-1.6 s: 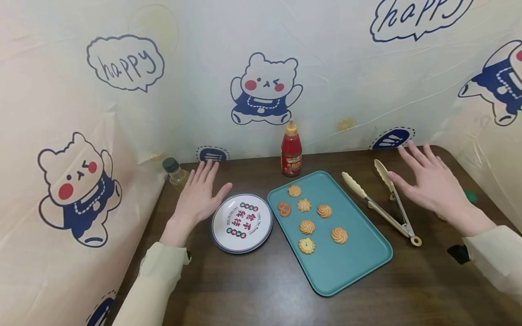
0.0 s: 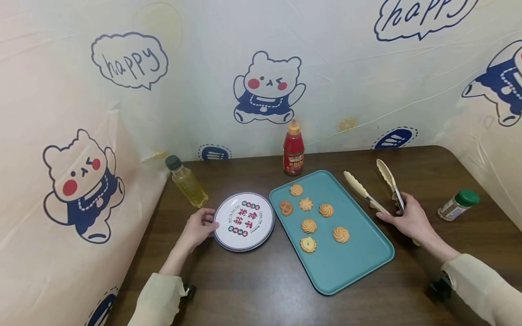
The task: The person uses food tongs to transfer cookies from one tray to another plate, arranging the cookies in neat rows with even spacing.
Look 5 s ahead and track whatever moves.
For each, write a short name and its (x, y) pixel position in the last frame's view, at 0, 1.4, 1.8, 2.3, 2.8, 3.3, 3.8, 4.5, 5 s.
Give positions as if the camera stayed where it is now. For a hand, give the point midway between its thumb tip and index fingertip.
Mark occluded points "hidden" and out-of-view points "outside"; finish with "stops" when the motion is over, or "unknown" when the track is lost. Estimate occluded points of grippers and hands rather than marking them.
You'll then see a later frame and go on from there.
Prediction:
metal tongs with cream tips: (385, 200) (386, 219) (382, 233) (379, 238) (380, 239) (375, 232) (350, 215) (308, 201) (279, 198)
round swirl cookie: (341, 235) (341, 235) (341, 235) (341, 235) (341, 233) (337, 227) (314, 215) (277, 204) (252, 203)
right hand: (381, 205) (386, 221) (383, 237) (381, 243) (382, 243) (378, 237) (352, 219) (308, 203) (277, 200)

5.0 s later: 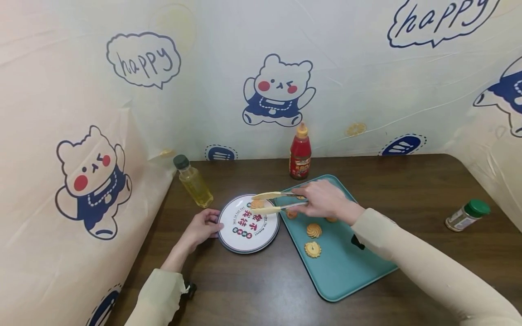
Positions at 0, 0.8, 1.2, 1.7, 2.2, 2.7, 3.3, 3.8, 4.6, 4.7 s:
metal tongs with cream tips: (285, 201) (270, 202) (269, 202) (271, 198) (302, 193) (352, 205) (366, 221) (367, 222) (367, 219) (366, 216)
round swirl cookie: (258, 205) (244, 206) stops
round swirl cookie: (332, 219) (332, 219) (332, 219) (332, 219) (332, 219) (332, 219) (332, 219) (332, 219) (332, 209) (331, 207)
right hand: (284, 203) (266, 203) (266, 203) (269, 199) (303, 196) (354, 207) (370, 225) (370, 228) (370, 225) (369, 223)

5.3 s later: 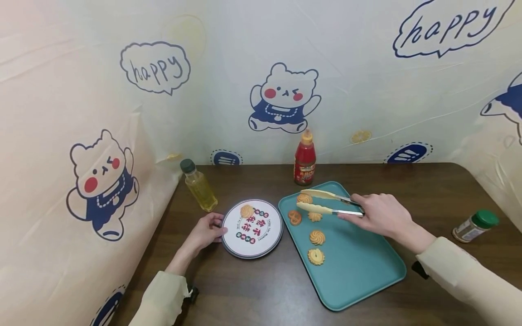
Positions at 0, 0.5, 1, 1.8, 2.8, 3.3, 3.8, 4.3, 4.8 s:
metal tongs with cream tips: (338, 206) (310, 205) (293, 207) (288, 208) (288, 209) (289, 209) (295, 203) (324, 200) (346, 215)
round swirl cookie: (304, 200) (279, 201) (266, 207) (262, 209) stops
right hand: (340, 212) (313, 212) (294, 213) (289, 213) (288, 213) (289, 213) (297, 208) (325, 204) (347, 218)

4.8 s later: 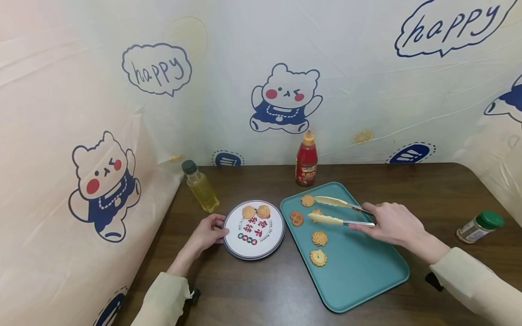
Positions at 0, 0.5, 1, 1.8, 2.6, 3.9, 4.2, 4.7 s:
metal tongs with cream tips: (348, 216) (351, 221) (351, 221) (349, 217) (300, 213) (268, 223) stops
star-shaped cookie: (316, 215) (316, 215) (317, 215) (314, 211) (266, 211) (239, 226) stops
right hand: (349, 219) (353, 224) (353, 224) (351, 222) (301, 219) (268, 226) stops

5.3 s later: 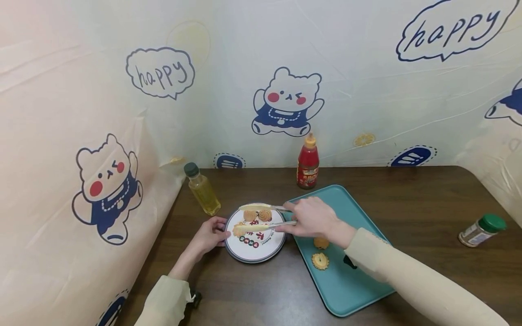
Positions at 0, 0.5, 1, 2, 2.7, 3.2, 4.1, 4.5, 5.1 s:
metal tongs with cream tips: (272, 217) (313, 198) (340, 207) (341, 210) (341, 209) (334, 207) (298, 220) (291, 228) (289, 230)
small scalloped cookie: (309, 202) (309, 202) (309, 202) (309, 202) (309, 201) (300, 199) (266, 219) (259, 227) (257, 230)
right hand: (274, 220) (313, 202) (340, 209) (341, 213) (342, 213) (334, 210) (300, 226) (288, 230) (285, 230)

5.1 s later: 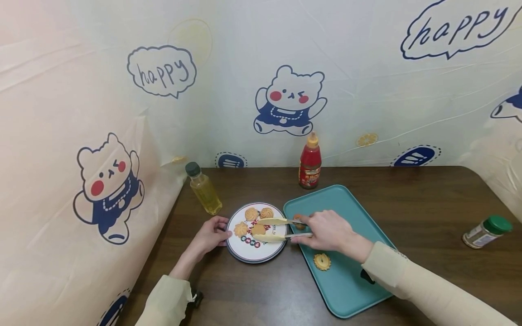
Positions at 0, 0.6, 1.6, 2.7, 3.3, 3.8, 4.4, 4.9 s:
metal tongs with cream tips: (290, 230) (291, 230) (316, 214) (335, 226) (335, 225) (335, 225) (336, 222) (326, 220)
pretzel-shaped cookie: (300, 224) (300, 224) (300, 224) (300, 224) (301, 219) (301, 218) (300, 216) (290, 216)
right hand: (286, 230) (287, 230) (317, 222) (336, 230) (335, 230) (336, 230) (337, 229) (328, 229)

